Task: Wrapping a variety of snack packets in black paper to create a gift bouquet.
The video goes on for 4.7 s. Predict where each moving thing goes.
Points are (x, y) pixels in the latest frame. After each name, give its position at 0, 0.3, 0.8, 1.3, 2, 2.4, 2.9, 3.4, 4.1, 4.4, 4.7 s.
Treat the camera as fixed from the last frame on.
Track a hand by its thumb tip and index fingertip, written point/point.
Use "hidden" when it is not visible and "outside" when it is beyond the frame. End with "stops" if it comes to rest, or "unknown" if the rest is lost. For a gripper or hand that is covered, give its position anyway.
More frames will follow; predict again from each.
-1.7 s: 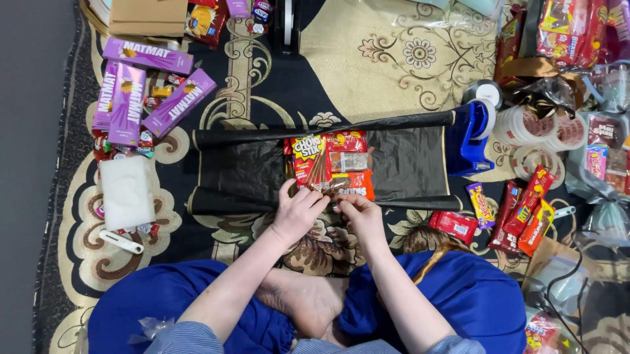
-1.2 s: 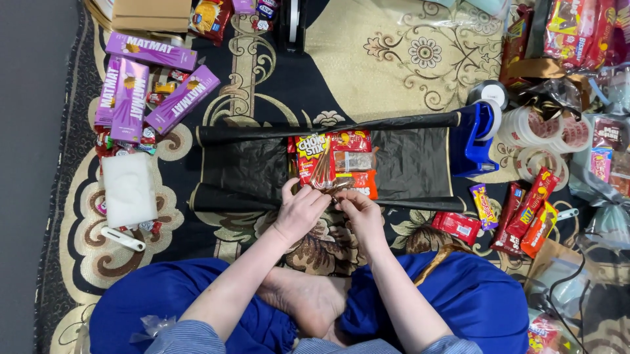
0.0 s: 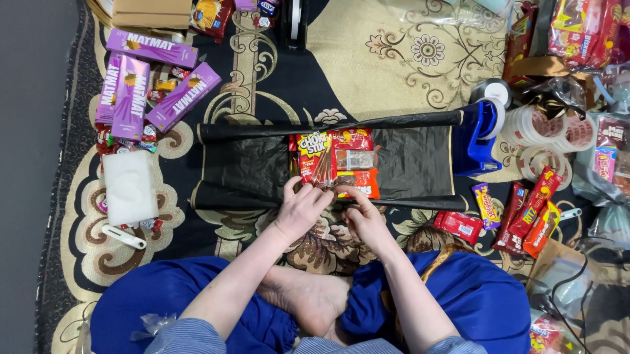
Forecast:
right hand: (352, 210)/(340, 188) (352, 211)/(340, 189) (355, 200)/(340, 193) (348, 181)/(344, 187) (337, 192)/(340, 187) (346, 204)/(345, 200) (339, 186)/(342, 185) (345, 211)/(346, 209) (336, 194)/(343, 187) (339, 195)/(342, 194) (340, 199)/(341, 196)

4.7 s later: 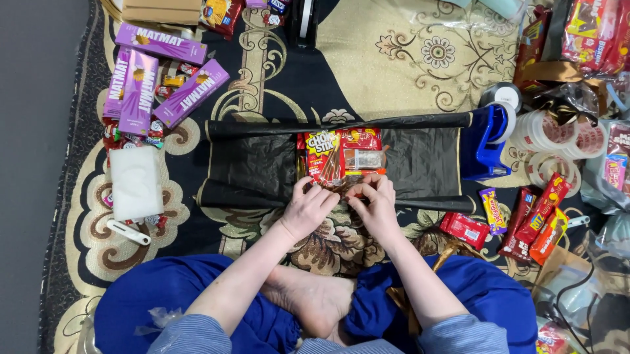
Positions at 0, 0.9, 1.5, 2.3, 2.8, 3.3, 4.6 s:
left hand: (337, 195)/(336, 196) (334, 195)/(341, 190) (333, 194)/(341, 190) (336, 197)/(338, 189) (341, 195)/(339, 180) (338, 195)/(346, 178) (342, 199)/(344, 186)
right hand: (347, 200)/(349, 197) (365, 206)/(364, 206) (344, 214)/(342, 215) (352, 207)/(349, 208) (358, 168)/(356, 169) (348, 198)/(346, 202) (346, 214)/(351, 217)

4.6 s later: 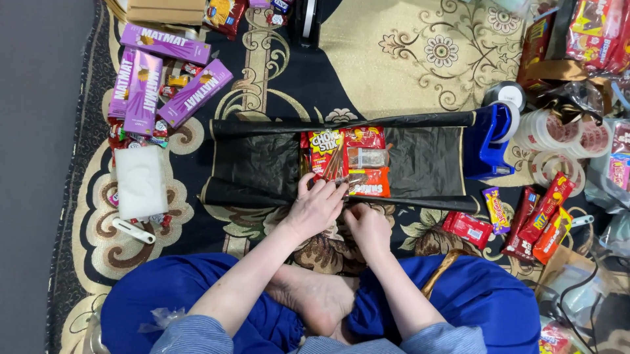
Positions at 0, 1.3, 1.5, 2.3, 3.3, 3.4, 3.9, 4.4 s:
left hand: (343, 198)/(346, 185) (295, 192)/(294, 170) (302, 185)/(298, 171) (325, 245)/(300, 208) (317, 236)/(301, 206) (317, 236)/(302, 206) (319, 241)/(300, 208) (320, 242)/(300, 209)
right hand: (347, 213)/(352, 216) (382, 205)/(385, 178) (380, 205)/(382, 179) (365, 223)/(366, 188) (392, 172)/(388, 152) (394, 174)/(389, 159) (397, 187)/(393, 171) (389, 180)/(386, 167)

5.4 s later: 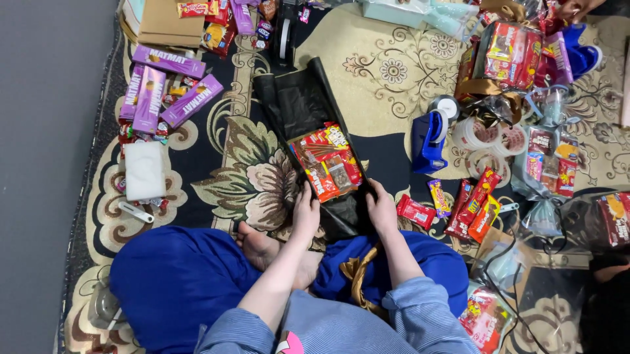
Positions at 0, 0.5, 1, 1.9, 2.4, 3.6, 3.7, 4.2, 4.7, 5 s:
black wrapping paper with snack packets: (325, 160) (349, 147) (362, 144) (350, 138) stops
clear cellophane sheet with black border: hidden hidden hidden (547, 280) (552, 270) (379, 252) (384, 243) (347, 202) (345, 211) (342, 210)
left hand: (316, 201)/(308, 181) (345, 187)/(335, 165) (345, 169)/(334, 147) (294, 226)/(300, 221) (298, 231)/(304, 226) (284, 237)/(296, 226) (286, 220)/(292, 204) (289, 219)/(314, 209) (325, 253)/(315, 227) (307, 245)/(298, 211)
right hand: (368, 197)/(368, 182) (380, 186)/(385, 168) (371, 194)/(378, 175) (488, 282)/(522, 285) (524, 277)/(522, 286) (483, 238)/(505, 224) (487, 232)/(489, 230) (437, 257)/(442, 245) (387, 276)/(408, 249) (407, 270)/(410, 285)

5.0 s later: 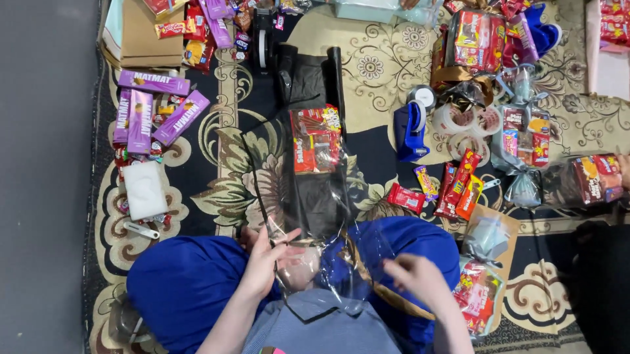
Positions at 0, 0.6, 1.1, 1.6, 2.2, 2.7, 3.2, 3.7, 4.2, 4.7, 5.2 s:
black wrapping paper with snack packets: (316, 140) (316, 140) (316, 140) (316, 140) (307, 152) (304, 146) (307, 152) (304, 151) stops
clear cellophane sheet with black border: (315, 211) (329, 189) (328, 151) (310, 166) (306, 171) (304, 164) (305, 170) (303, 171) (304, 173) (304, 168) (306, 148)
left hand: (284, 248)/(274, 215) (275, 183)/(255, 138) (281, 188)/(274, 156) (278, 196)/(271, 178) (287, 161)/(279, 143) (279, 149)/(280, 141) (288, 149)/(284, 141) (290, 154)/(274, 136) (288, 153)/(280, 144) (277, 147)/(278, 141) (267, 141)/(266, 132)
right hand: (384, 264)/(389, 278) (378, 167)/(389, 133) (362, 162)/(382, 138) (356, 170)/(371, 149) (338, 145)/(341, 138) (341, 141)/(333, 137) (331, 138)/(336, 129) (328, 148)/(338, 138) (328, 150)/(340, 142) (340, 144)/(338, 144) (354, 140)/(346, 137)

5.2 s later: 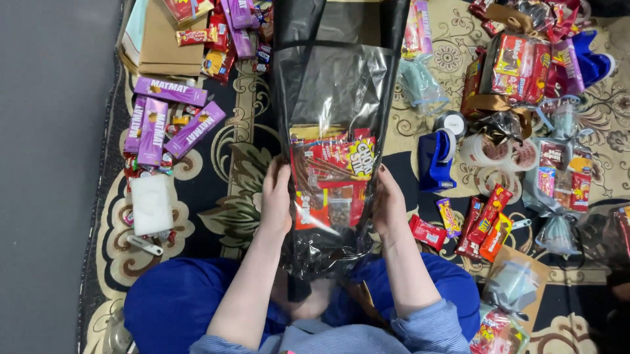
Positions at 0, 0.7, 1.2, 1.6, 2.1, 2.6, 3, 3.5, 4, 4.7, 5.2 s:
black wrapping paper with snack packets: (332, 172) (319, 196) (282, 202) (173, 278) (226, 344) (227, 316) (296, 285) (324, 254) (319, 218) stops
clear cellophane sheet with black border: (331, 172) (318, 195) (287, 216) (226, 344) (291, 292) (352, 244) (398, 207) (378, 189) (366, 200) (355, 218) (351, 223)
left hand: (291, 164)/(290, 154) (270, 184)/(285, 180) (269, 197)/(288, 193) (274, 197)/(298, 198) (262, 210)/(288, 218) (292, 204)/(327, 229) (306, 192)/(341, 232) (332, 228)/(338, 222) (312, 254)/(320, 194) (310, 248)/(321, 195) (304, 248)/(320, 199)
right hand: (379, 165)/(370, 160) (372, 187)/(360, 191) (343, 264)/(335, 222) outside/(293, 266) outside/(289, 352) outside/(315, 298) (345, 320)/(334, 272) (352, 282)/(341, 245) (320, 254)/(321, 205) (341, 190)/(333, 184) (346, 201)/(333, 196)

